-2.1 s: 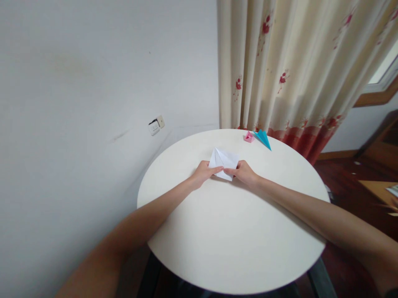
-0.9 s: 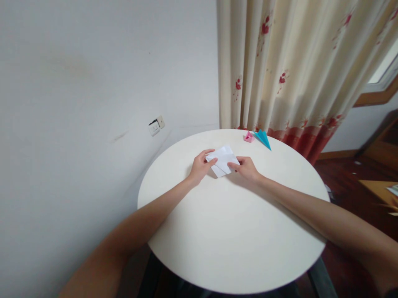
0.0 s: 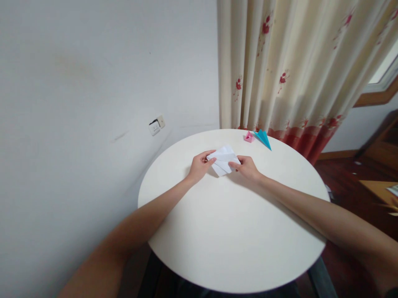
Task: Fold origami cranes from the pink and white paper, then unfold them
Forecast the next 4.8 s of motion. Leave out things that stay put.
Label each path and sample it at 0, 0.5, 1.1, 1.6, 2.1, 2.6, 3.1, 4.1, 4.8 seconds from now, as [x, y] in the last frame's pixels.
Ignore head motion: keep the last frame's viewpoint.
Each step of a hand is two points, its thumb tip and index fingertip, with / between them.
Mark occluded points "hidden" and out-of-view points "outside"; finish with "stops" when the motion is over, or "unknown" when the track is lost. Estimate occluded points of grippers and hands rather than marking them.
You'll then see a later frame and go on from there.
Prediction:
white origami paper: [223, 161] [223, 162] [223, 162] [222, 164] [226, 169] [229, 166] [230, 166] [227, 171] [225, 157]
left hand: [217, 159]/[216, 152] [216, 159]/[215, 151] [214, 157]/[211, 156] [215, 157]/[213, 157] [221, 162]/[219, 158] [221, 162]/[223, 156] [221, 162]/[223, 155] [220, 161]/[222, 159] [225, 166]/[228, 163]
right hand: [230, 163]/[229, 164] [229, 163]/[228, 166] [229, 161]/[228, 167] [232, 165]/[229, 150] [232, 159]/[230, 161] [236, 155]/[235, 157] [237, 155]/[235, 156] [233, 160]/[238, 147] [223, 164]/[229, 169]

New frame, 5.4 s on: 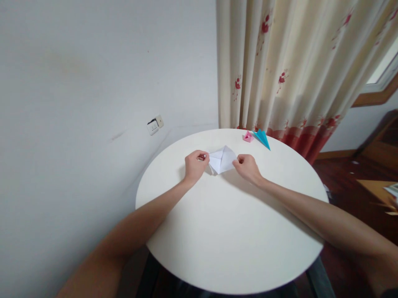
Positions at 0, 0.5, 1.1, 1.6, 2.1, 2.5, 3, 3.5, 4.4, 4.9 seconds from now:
white origami paper: [221, 161] [224, 162] [223, 161] [223, 162] [223, 161] [222, 161] [221, 159] [221, 165] [219, 165] [222, 174]
left hand: [209, 156]/[209, 156] [211, 157]/[211, 157] [211, 158]/[210, 156] [211, 159]/[215, 156] [217, 167]/[217, 161] [214, 161]/[214, 160] [212, 160]/[212, 156] [212, 160]/[214, 152] [217, 161]/[215, 157] [222, 175]/[222, 175]
right hand: [236, 162]/[238, 167] [236, 160]/[237, 163] [239, 161]/[230, 153] [241, 157]/[233, 154] [242, 155]/[236, 153] [239, 156]/[234, 153] [241, 152]/[238, 152] [238, 157]/[235, 154] [227, 165]/[221, 165] [223, 170]/[228, 173]

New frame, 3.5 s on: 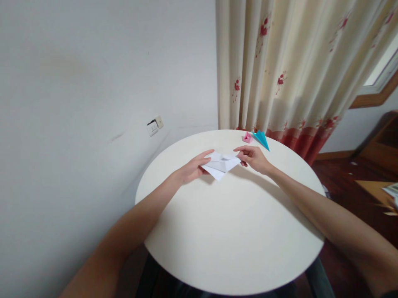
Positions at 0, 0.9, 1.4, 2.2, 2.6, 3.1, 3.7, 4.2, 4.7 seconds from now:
white origami paper: [221, 164] [219, 164] [222, 173] [224, 185] [223, 192] [221, 167] [220, 165] [219, 169] [221, 166]
left hand: [212, 159]/[215, 151] [217, 160]/[215, 156] [222, 174]/[222, 174] [230, 177]/[228, 181] [230, 183]/[228, 187] [221, 160]/[221, 165] [219, 158]/[220, 162] [205, 148]/[208, 150] [211, 154]/[215, 156]
right hand: [238, 156]/[235, 153] [228, 163]/[221, 164] [223, 169]/[228, 172] [224, 164]/[224, 171] [231, 155]/[228, 162] [223, 167]/[222, 171] [222, 170]/[220, 165] [222, 174]/[219, 168] [223, 171]/[221, 165]

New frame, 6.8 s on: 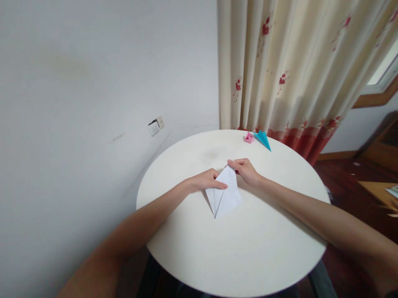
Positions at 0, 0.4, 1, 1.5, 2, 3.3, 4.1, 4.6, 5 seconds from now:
white origami paper: [223, 192] [222, 176] [225, 167] [225, 168] [226, 170] [221, 163] [225, 162] [223, 158] [219, 156]
left hand: [228, 189]/[227, 190] [225, 173]/[225, 174] [217, 158]/[219, 164] [221, 165]/[220, 168] [224, 167]/[222, 169] [216, 160]/[215, 164] [226, 176]/[225, 156] [217, 160]/[219, 162] [213, 156]/[215, 160]
right hand: [228, 163]/[229, 172] [228, 161]/[226, 171] [231, 161]/[232, 168] [228, 163]/[228, 168] [227, 167]/[226, 169] [228, 164]/[227, 168] [232, 161]/[233, 153] [238, 160]/[231, 154] [235, 157]/[231, 149]

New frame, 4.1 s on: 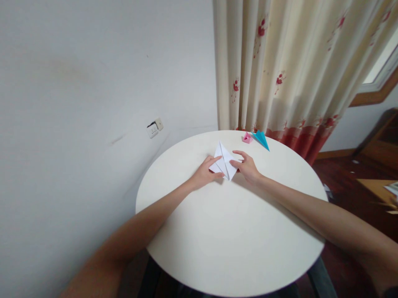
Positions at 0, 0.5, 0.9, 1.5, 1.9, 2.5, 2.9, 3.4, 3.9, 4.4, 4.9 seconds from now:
white origami paper: [224, 162] [221, 158] [217, 157] [225, 162] [225, 171] [222, 169] [220, 170] [221, 174] stops
left hand: [225, 176]/[223, 157] [216, 161]/[218, 162] [212, 156]/[213, 160] [218, 159]/[222, 158] [223, 168]/[225, 165] [219, 164]/[222, 164] [217, 159]/[220, 163] [215, 157]/[219, 164] [217, 158]/[221, 162] [216, 157]/[221, 153] [213, 157]/[219, 159]
right hand: [230, 161]/[232, 153] [236, 160]/[229, 154] [233, 157]/[230, 149] [232, 156]/[234, 160] [227, 163]/[227, 164] [228, 163]/[223, 159] [229, 164]/[221, 160] [228, 166]/[220, 162] [225, 169]/[220, 160] [226, 164]/[223, 165] [227, 162]/[222, 162]

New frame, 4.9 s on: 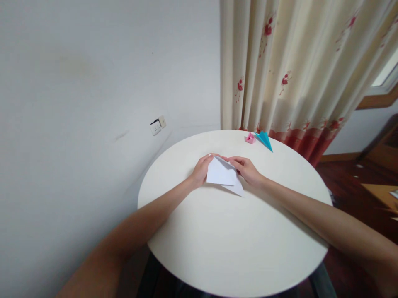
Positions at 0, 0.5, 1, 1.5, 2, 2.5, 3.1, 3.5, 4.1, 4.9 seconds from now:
white origami paper: [223, 174] [224, 171] [223, 171] [225, 174] [225, 177] [226, 178] [226, 176] [229, 171] [231, 176] [229, 178]
left hand: [216, 156]/[222, 158] [215, 158]/[222, 158] [213, 153]/[222, 157] [219, 158]/[225, 160] [225, 167]/[225, 165] [217, 158]/[220, 161] [225, 166]/[225, 170] [225, 166]/[224, 165] [227, 168]/[226, 170] [227, 166]/[226, 172]
right hand: [230, 161]/[225, 162] [231, 163]/[227, 162] [235, 168]/[224, 165] [235, 159]/[227, 159] [226, 170]/[226, 174] [227, 170]/[226, 174] [227, 170]/[228, 174] [231, 164]/[232, 168] [230, 165]/[232, 170] [224, 172]/[225, 176]

